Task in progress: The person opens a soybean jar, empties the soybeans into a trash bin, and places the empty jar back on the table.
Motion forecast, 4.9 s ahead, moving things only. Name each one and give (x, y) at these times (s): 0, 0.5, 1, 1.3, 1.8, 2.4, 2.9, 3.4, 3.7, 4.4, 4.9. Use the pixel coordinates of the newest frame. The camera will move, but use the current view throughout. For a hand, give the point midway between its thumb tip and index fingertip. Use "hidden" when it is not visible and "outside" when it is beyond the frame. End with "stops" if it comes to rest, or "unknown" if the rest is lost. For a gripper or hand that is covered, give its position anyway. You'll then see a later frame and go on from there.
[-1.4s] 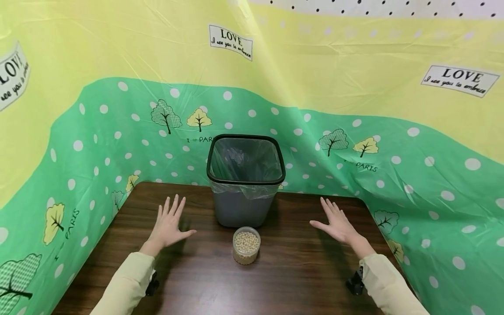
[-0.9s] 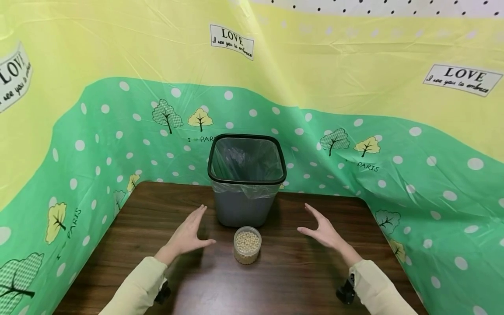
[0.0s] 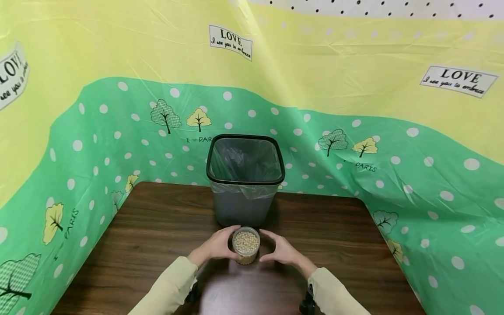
clear plastic jar: (246, 249) (245, 249) (245, 244) (247, 236) (252, 223) (252, 227) (253, 228) (254, 233) (255, 231) stops
round translucent jar lid: (246, 240) (246, 240) (243, 237) (244, 228) (244, 215) (245, 218) (246, 220) (247, 223) (251, 220) (254, 220) (255, 220)
left hand: (248, 242) (249, 243) (246, 240) (245, 232) (247, 219) (249, 220) (250, 222) (248, 225) (249, 224) stops
right hand: (267, 245) (258, 246) (257, 240) (257, 230) (258, 216) (256, 219) (258, 222) (260, 225) (262, 224) (267, 221) (267, 222)

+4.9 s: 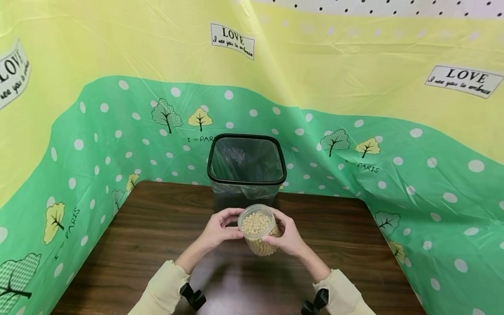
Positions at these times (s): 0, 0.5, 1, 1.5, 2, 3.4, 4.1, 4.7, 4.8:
round translucent jar lid: (257, 221) (257, 221) (257, 219) (256, 220) (255, 224) (254, 226) (251, 223) (246, 219) (246, 219)

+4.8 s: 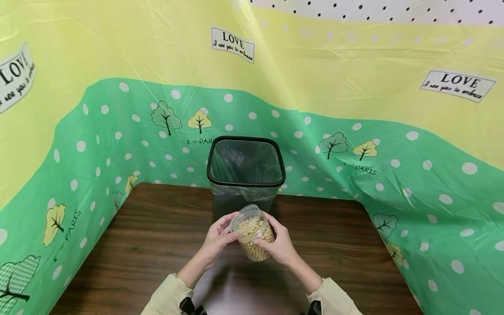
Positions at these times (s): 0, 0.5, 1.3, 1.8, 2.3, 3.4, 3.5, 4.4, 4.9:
clear plastic jar: (255, 238) (256, 240) (263, 235) (266, 235) (271, 232) (277, 224) (279, 221) (289, 212) (292, 204)
round translucent jar lid: (246, 220) (244, 222) (219, 225) (197, 239) (195, 250) stops
left hand: (247, 224) (246, 226) (219, 230) (198, 243) (197, 251) (195, 255) (195, 255) (205, 203) (221, 168)
right hand: (263, 227) (264, 230) (275, 227) (278, 227) (285, 222) (288, 215) (289, 214) (300, 205) (303, 196)

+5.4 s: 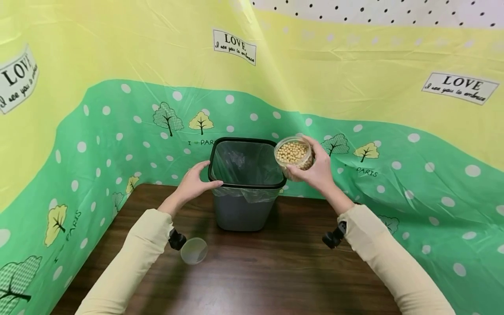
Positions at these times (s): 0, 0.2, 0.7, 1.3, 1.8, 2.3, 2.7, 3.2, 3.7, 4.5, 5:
clear plastic jar: (295, 155) (288, 146) (277, 147) (274, 150) (274, 149) (273, 146) (272, 144) (270, 144) (269, 145) (267, 144) (266, 141)
right hand: (304, 152) (297, 144) (286, 147) (281, 152) (280, 153) (277, 150) (275, 150) (274, 153) (273, 151) stops

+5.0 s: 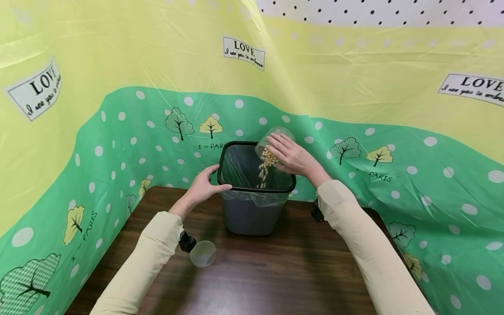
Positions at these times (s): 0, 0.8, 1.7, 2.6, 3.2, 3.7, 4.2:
clear plastic jar: (274, 144) (274, 142) (273, 144) (291, 153) (337, 181) (345, 222) (334, 243)
right hand: (278, 156) (277, 155) (276, 154) (298, 155) (346, 182) (355, 222) (345, 242)

